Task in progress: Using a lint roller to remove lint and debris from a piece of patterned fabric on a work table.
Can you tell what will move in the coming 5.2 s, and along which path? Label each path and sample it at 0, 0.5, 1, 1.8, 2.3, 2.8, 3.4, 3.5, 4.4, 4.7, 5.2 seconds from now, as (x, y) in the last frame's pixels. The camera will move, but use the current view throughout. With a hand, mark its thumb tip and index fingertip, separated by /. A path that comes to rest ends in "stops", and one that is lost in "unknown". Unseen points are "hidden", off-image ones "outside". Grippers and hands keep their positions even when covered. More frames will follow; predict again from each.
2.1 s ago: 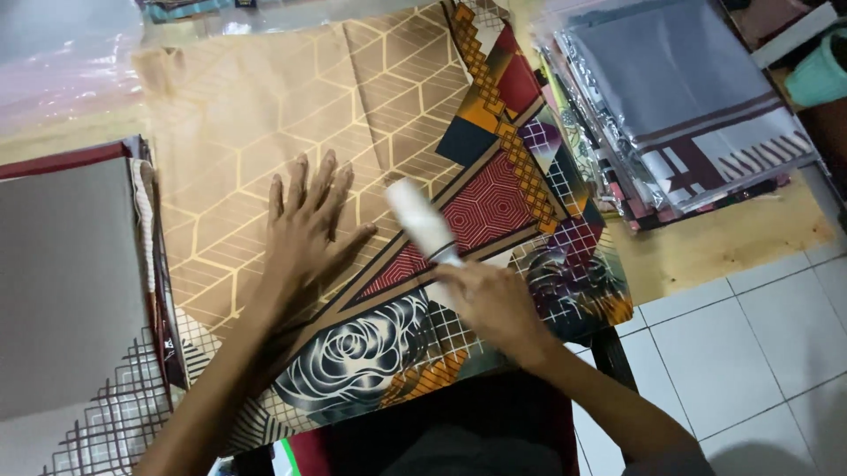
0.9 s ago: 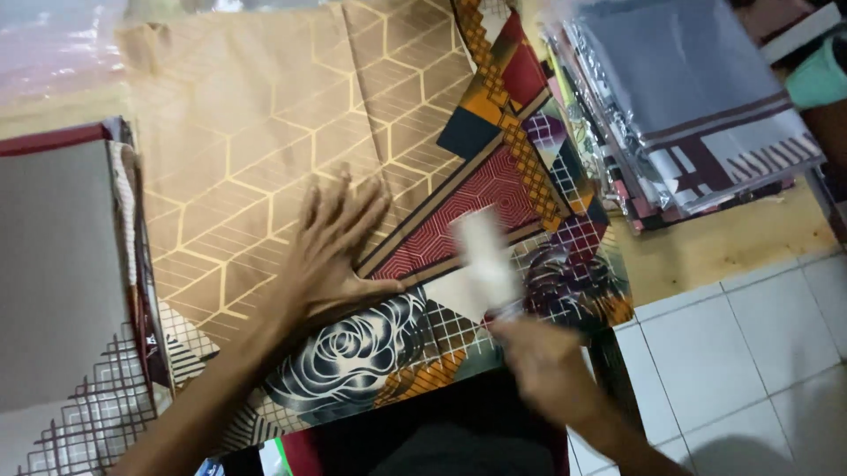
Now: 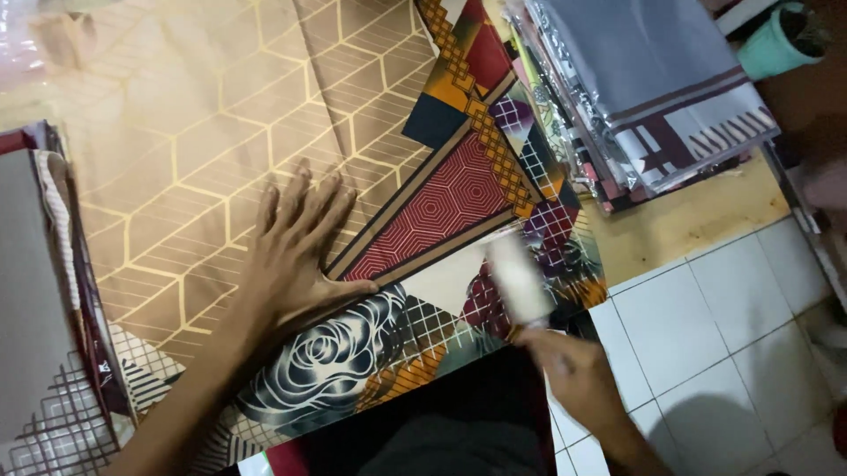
white lint roller: (523, 287) (456, 346) (566, 289) (531, 256) (567, 206) (420, 206) (422, 233) (431, 229) (267, 292) (273, 374) (190, 325)
left hand: (373, 299)/(352, 188) (399, 339)/(392, 222) (399, 340)/(393, 223) (379, 281)/(347, 180) (376, 288)/(337, 184) (387, 285)/(341, 185) (369, 269)/(328, 177) (368, 268)/(327, 177) (211, 212)/(202, 167) (179, 200)/(171, 191) (150, 205)/(160, 167)
right hand: (535, 356)/(519, 338) (476, 410)/(461, 401) (563, 359)/(553, 342) (534, 330)/(525, 310) (566, 267)/(555, 250) (448, 263)/(428, 256) (460, 294)/(442, 288) (461, 289)/(445, 282) (326, 286)/(305, 264) (337, 361)/(337, 351) (248, 327)/(244, 290)

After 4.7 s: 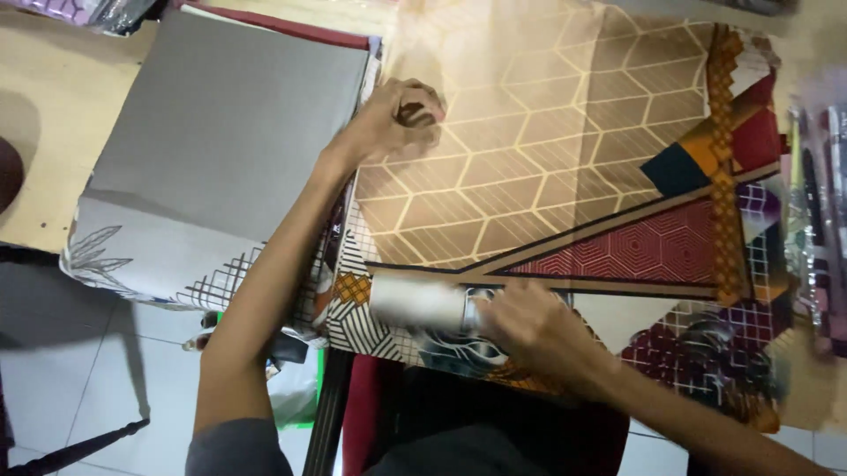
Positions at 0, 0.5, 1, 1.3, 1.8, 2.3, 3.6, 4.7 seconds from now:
white lint roller: (430, 304) (404, 230) (402, 331) (403, 341) (700, 378) (663, 372) (590, 234) (776, 137)
left hand: (438, 135)/(437, 126) (413, 129)/(441, 105) (424, 166)/(435, 125) (380, 299)/(402, 248) (442, 318)/(435, 253) (447, 321)/(438, 254) (562, 200)/(567, 142) (543, 69)/(526, 8)
right hand: (482, 326)/(491, 317) (453, 256)/(445, 227) (444, 385)/(443, 366) (408, 397)/(391, 388) (682, 423)/(653, 419) (657, 433)/(634, 429) (586, 286)/(601, 276) (752, 183)/(768, 175)

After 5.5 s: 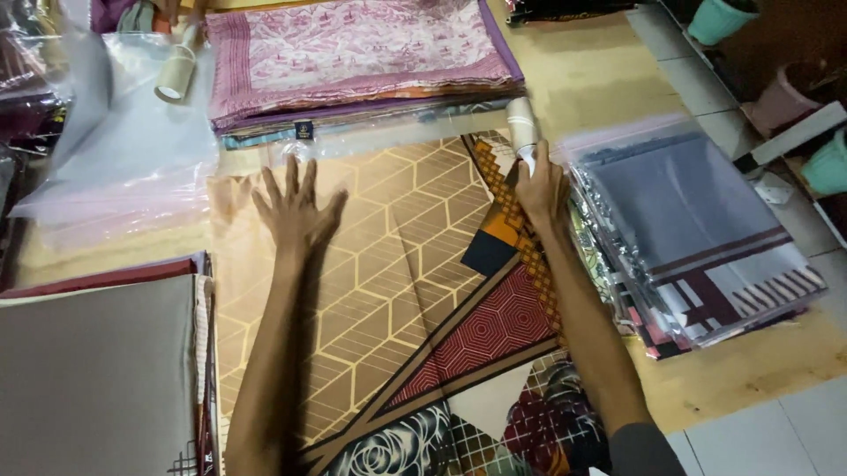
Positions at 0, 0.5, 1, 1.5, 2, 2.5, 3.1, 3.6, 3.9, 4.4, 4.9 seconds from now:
white lint roller: (524, 134) (463, 154) (484, 133) (488, 156) (441, 159) (507, 218) (482, 269) (450, 321) (516, 296) (455, 344) (579, 303)
left hand: (344, 195)/(312, 162) (319, 188)/(278, 163) (318, 183)/(291, 150) (288, 193)/(253, 175) (378, 233)/(344, 189) (383, 280)/(359, 239) (394, 292)/(358, 238) (421, 317)/(413, 273) (423, 327)/(412, 279) stops
right hand: (522, 164)/(531, 150) (466, 185)/(471, 163) (482, 168)/(494, 153) (487, 187)/(497, 165) (452, 206)/(461, 184) (512, 260)/(518, 242) (494, 311)/(498, 299) (468, 370)/(473, 356) (529, 340)/(533, 334) (474, 392)/(476, 379) (577, 349)/(586, 342)

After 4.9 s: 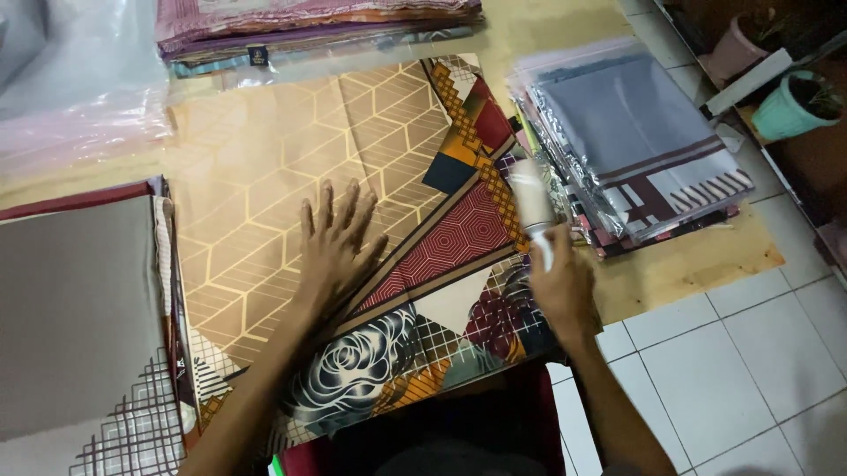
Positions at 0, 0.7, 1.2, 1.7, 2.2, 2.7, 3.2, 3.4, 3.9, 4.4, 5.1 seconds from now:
white lint roller: (533, 205) (534, 210) (523, 209) (422, 248) (515, 236) (570, 282) (539, 310) (570, 308) (573, 308) (481, 336) (560, 306)
left hand: (387, 237)/(375, 195) (387, 239)/(376, 196) (388, 241)/(375, 197) (391, 242)/(372, 195) (400, 253)/(382, 200) (409, 277)/(399, 218) stops
right hand: (532, 247)/(541, 241) (536, 254)/(544, 245) (525, 250)/(533, 247) (440, 290)/(441, 278) (517, 287)/(531, 272) (568, 323)/(587, 323) (545, 357)/(548, 358) (568, 359)/(575, 354) (573, 353)/(578, 356) (500, 389)/(501, 373) (565, 354)/(563, 349)

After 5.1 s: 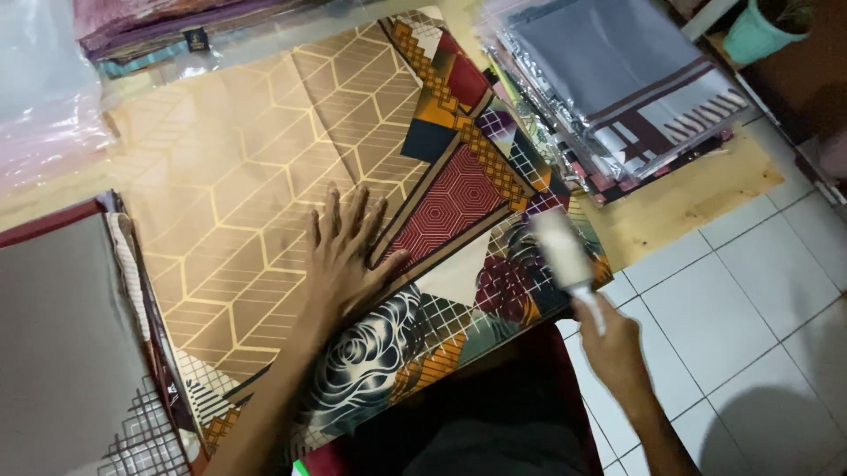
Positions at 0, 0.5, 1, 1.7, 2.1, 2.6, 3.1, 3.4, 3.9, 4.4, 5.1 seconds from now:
white lint roller: (566, 259) (527, 287) (474, 244) (374, 427) (233, 287) (241, 288) (281, 408) (251, 361) (207, 291) (262, 259) (298, 234)
left hand: (405, 255)/(382, 195) (404, 256)/(383, 194) (368, 234)/(340, 178) (262, 212)/(242, 166) (196, 196)/(199, 159) (198, 197)/(199, 161) (203, 199)/(200, 161) (204, 199)/(205, 164) (196, 194)/(202, 159) (205, 211)/(204, 173) (219, 210)/(227, 171)
right hand: (578, 306)/(575, 303) (551, 340)/(553, 335) (509, 287)/(513, 268) (418, 402)/(405, 387) (279, 282)/(259, 260) (296, 281)/(279, 262) (328, 373)/(336, 362) (307, 367)/(310, 344) (281, 266)/(231, 260) (319, 256)/(288, 231) (342, 240)/(333, 227)

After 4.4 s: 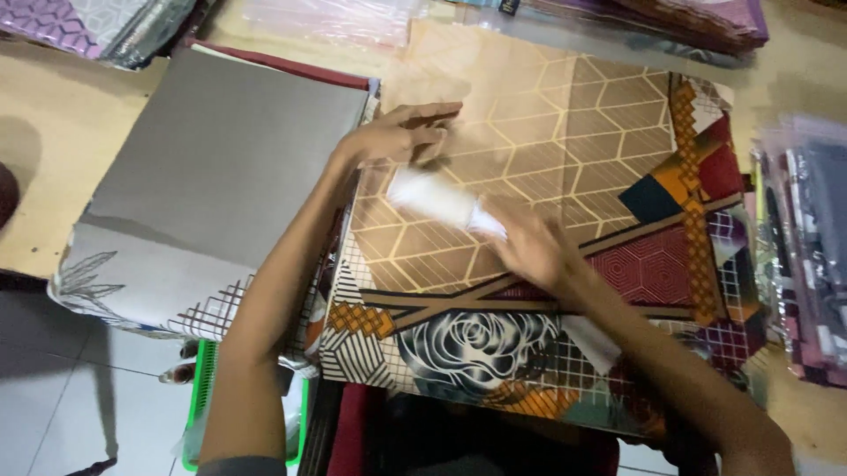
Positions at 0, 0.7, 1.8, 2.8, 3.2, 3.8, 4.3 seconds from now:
white lint roller: (443, 204) (491, 205) (469, 335) (540, 256) (532, 384) (534, 425) (604, 381)
left hand: (444, 140)/(460, 110) (451, 146)/(473, 119) (478, 151)/(475, 119) (508, 207)/(525, 161) (538, 226)/(558, 179) (547, 257)/(573, 210) (542, 351)/(584, 263)
right hand: (487, 233)/(480, 197) (522, 235)/(523, 219) (518, 340)/(518, 325) (576, 278)/(584, 274) (574, 382)/(575, 365) (574, 471)/(574, 436) (598, 443)/(595, 428)

